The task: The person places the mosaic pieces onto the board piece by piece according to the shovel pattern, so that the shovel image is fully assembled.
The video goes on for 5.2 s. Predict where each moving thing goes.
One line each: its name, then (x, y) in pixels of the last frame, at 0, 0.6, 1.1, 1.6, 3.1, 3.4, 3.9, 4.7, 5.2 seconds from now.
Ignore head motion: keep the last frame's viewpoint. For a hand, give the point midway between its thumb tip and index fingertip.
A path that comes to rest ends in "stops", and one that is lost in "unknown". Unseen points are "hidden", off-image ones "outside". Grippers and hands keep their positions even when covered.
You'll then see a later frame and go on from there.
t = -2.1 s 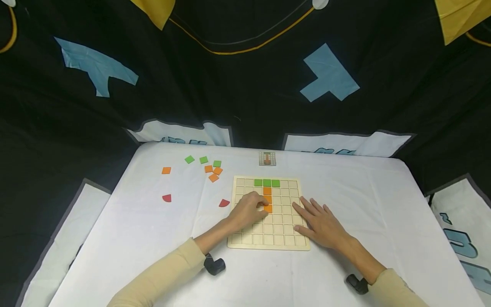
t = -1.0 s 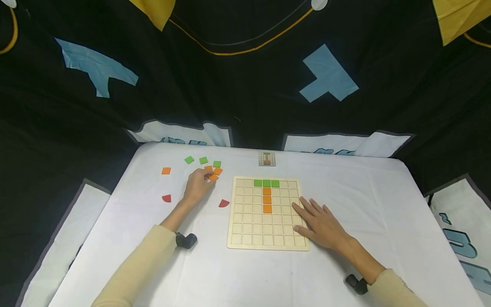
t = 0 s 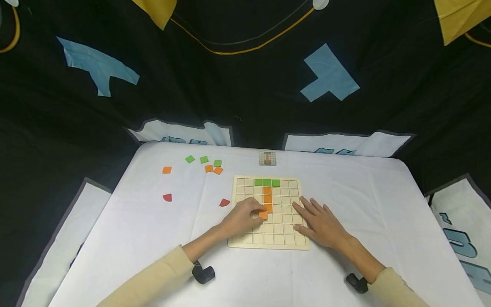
orange square tile: (167, 170) (167, 170) (167, 170) (167, 170) (167, 170) (167, 170) (171, 170) (239, 197) (265, 227)
left hand: (258, 213) (262, 219) (264, 217) (264, 217) (163, 169) (163, 169) (166, 169) (234, 197) (259, 225)

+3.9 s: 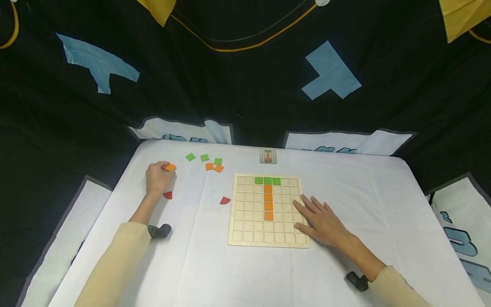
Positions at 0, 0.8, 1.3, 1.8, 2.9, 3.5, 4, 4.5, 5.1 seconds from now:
orange square tile: (171, 168) (240, 196) (265, 225) (267, 224) (259, 216) stops
left hand: (167, 167) (235, 195) (259, 223) (262, 223) (253, 214) (254, 214) (246, 200) (204, 166) (204, 167)

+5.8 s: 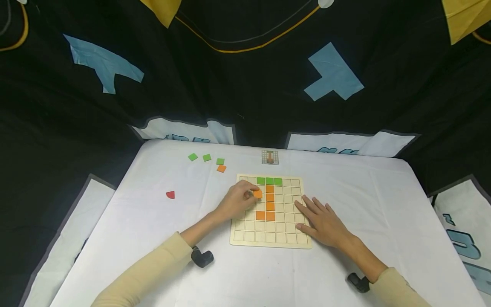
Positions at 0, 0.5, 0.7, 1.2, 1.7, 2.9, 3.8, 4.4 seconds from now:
orange square tile: (258, 194) (278, 218) stops
orange square tile: (222, 169) (222, 169) (222, 169) (222, 169) (222, 169) (222, 169) (221, 168) (247, 188)
left hand: (252, 194) (273, 217) (274, 217) (275, 215) (275, 216) (222, 170) (215, 169) (241, 188)

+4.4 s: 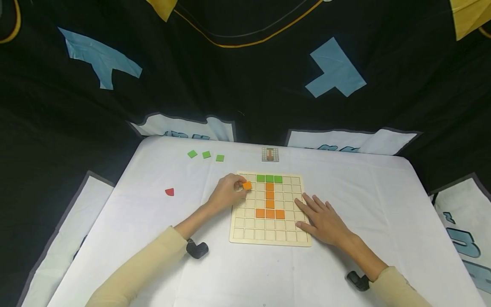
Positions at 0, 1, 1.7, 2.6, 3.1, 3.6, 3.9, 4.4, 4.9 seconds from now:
orange square tile: (247, 186) (269, 223) stops
left hand: (240, 186) (261, 222) (262, 222) (263, 223) (252, 205) (200, 162) (187, 154) (186, 153) (192, 155)

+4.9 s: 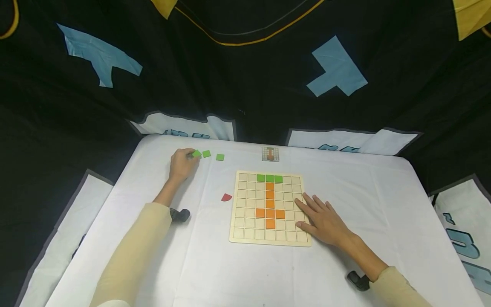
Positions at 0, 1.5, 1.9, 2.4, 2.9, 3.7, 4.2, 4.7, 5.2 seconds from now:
green square tile: (196, 153) (258, 218) (257, 222) stops
left hand: (192, 154) (252, 217) (251, 221) (254, 221) (254, 221) (254, 222) (254, 221) (225, 173) (204, 153)

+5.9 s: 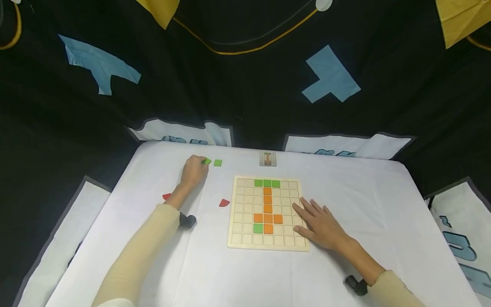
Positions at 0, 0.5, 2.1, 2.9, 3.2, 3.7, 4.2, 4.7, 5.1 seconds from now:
green square tile: (206, 161) (226, 169) (279, 234) (279, 232) stops
left hand: (201, 161) (220, 170) (271, 231) (271, 228) (273, 228) (272, 228) (273, 227) (274, 227) (260, 205)

